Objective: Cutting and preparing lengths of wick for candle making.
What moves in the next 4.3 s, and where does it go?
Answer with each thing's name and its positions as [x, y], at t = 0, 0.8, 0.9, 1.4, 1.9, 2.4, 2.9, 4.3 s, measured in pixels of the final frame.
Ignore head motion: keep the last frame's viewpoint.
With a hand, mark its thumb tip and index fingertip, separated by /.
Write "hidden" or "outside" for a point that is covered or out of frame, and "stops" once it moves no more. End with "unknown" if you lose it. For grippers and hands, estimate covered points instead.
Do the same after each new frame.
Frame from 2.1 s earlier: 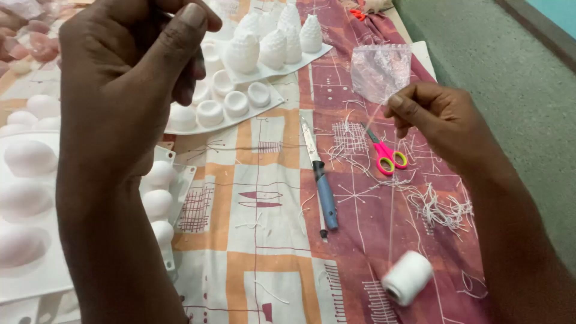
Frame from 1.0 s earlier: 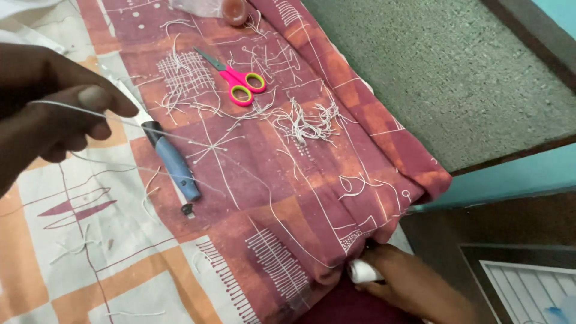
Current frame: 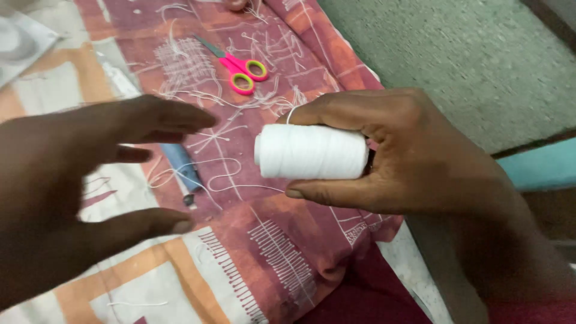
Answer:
white spool of wick thread: [311, 152] [60, 30] outside hidden hidden outside hidden [152, 196]
pink and yellow scissors: [236, 67] [236, 67] [236, 67] [279, 57] [309, 66] hidden hidden [293, 64]
long thin needle: hidden [13, 101] outside outside outside hidden hidden hidden
left hand: [208, 232]/[221, 114] [110, 86]/[54, 9] [20, 80]/outside outside unknown
right hand: [301, 199]/[293, 131] [209, 55]/[224, 53] outside/[268, 24] [272, 81]/[265, 60] [292, 54]/[294, 44] [249, 49]/[250, 36] outside/[182, 38] unknown

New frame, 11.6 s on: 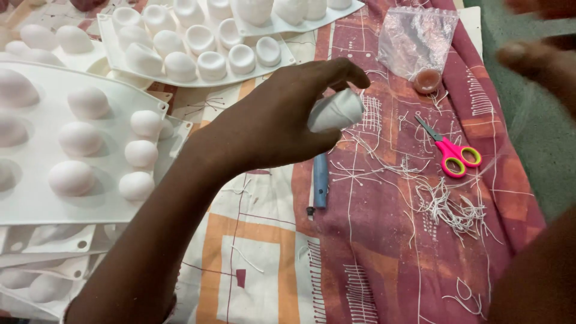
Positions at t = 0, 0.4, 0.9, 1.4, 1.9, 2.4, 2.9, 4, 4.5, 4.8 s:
white spool of wick thread: [336, 112] [284, 105] [263, 121] [246, 136] [246, 136] [246, 136] [246, 136] [246, 136] [308, 67] [320, 54]
knife with blue handle: [320, 169] [320, 169] [320, 169] [320, 169] [320, 169] [286, 69] [315, 57] [349, 41] stops
left hand: [336, 136]/[364, 81] [296, 120]/[315, 88] [282, 120]/[277, 118] [249, 72]/[243, 73] [297, 93]/[282, 98] [294, 71]/[277, 76] [319, 45]/[309, 46] [349, 93]/[365, 76] [303, 83]/[297, 61] [329, 62]/[318, 53]
right hand: [533, 92]/[504, 44] [392, 89]/[393, 113] [488, 32]/[497, 31] [408, 98]/[415, 86] [411, 165]/[417, 168] [318, 130]/[310, 117] [380, 166]/[380, 162] [416, 138]/[412, 127] [345, 87]/[351, 65] [352, 76]/[339, 101]

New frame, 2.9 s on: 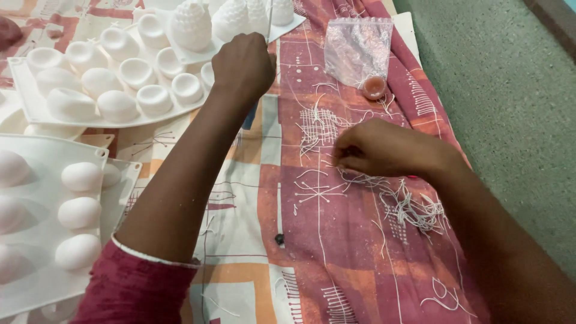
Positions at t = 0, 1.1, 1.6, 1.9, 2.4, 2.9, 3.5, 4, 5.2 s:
white spool of wick thread: [199, 164] [199, 164] [257, 82] [264, 69] [279, 91] [314, 106] [364, 117] [350, 88] [309, 102]
knife with blue handle: [260, 72] [247, 66] stops
left hand: [267, 55]/[258, 56] [305, 103]/[319, 85] [257, 97]/[247, 74] [278, 74]/[267, 65] [289, 97]/[272, 76] [307, 120]/[304, 93] [329, 127]/[344, 105] [318, 101]/[327, 83] [295, 105]/[304, 79]
right hand: [347, 174]/[346, 170] [378, 141]/[373, 131] [300, 97]/[303, 73] [304, 87]/[295, 114] [319, 141]/[333, 149] [326, 127]/[332, 130] [377, 99]/[369, 104] [356, 127]/[359, 139] [336, 46]/[344, 57]

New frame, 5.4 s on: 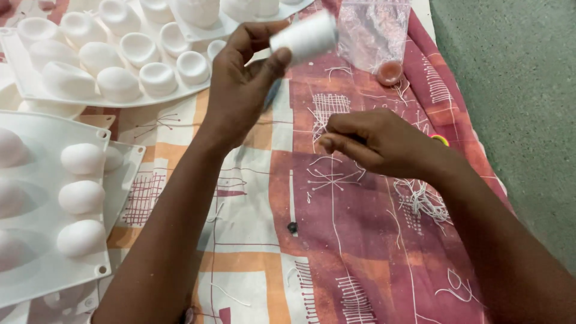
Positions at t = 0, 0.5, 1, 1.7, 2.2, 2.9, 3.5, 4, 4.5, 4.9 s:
white spool of wick thread: [304, 38] [322, 87] [328, 103] [336, 100] [340, 49] [366, 35] [376, 49] stops
long thin needle: [185, 166] [185, 166] [185, 166] [185, 166] [185, 166] [185, 166] [185, 166] [193, 170] [202, 174] [289, 119]
left hand: [286, 53]/[285, 27] [312, 91]/[314, 68] [308, 105]/[318, 80] [318, 94]/[323, 74] [306, 82]/[297, 49] [294, 90]/[292, 64] [236, 75]/[233, 46] [250, 117]/[251, 87] [206, 164]/[196, 157] [283, 108]/[279, 100]
right hand: [336, 131]/[338, 136] [342, 79]/[341, 83] [376, 43]/[373, 66] [343, 27]/[356, 46] [338, 63]/[337, 37] [351, 85]/[346, 59] [309, 115]/[302, 95] [295, 153]/[285, 125] [322, 146]/[317, 128] [353, 132]/[350, 121]

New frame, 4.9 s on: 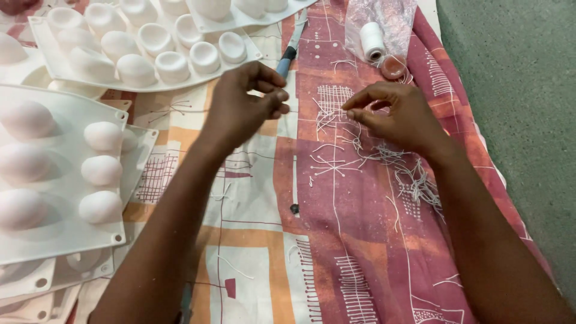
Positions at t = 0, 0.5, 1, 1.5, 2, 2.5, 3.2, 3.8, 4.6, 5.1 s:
long thin needle: [286, 99] [305, 106] [306, 107] [323, 113] [319, 110] [328, 115] [322, 110] stops
short cut length of white wick: hidden [317, 144] [320, 102] [326, 111] [330, 103] [331, 109] [326, 110] [320, 105] [322, 120] [327, 124]
left hand: [283, 93]/[280, 86] [304, 107]/[301, 93] [299, 95]/[295, 78] [321, 119]/[320, 108] [318, 115]/[318, 113] [325, 120]/[324, 114] [322, 119]/[322, 113] stops
right hand: [349, 117]/[347, 108] [317, 145]/[321, 139] [332, 108]/[325, 109] [340, 107]/[334, 104] [350, 94]/[344, 97] [336, 104]/[336, 98] [327, 110]/[333, 104] [326, 112]/[333, 106] [349, 98]/[337, 98] [337, 107]/[331, 107]

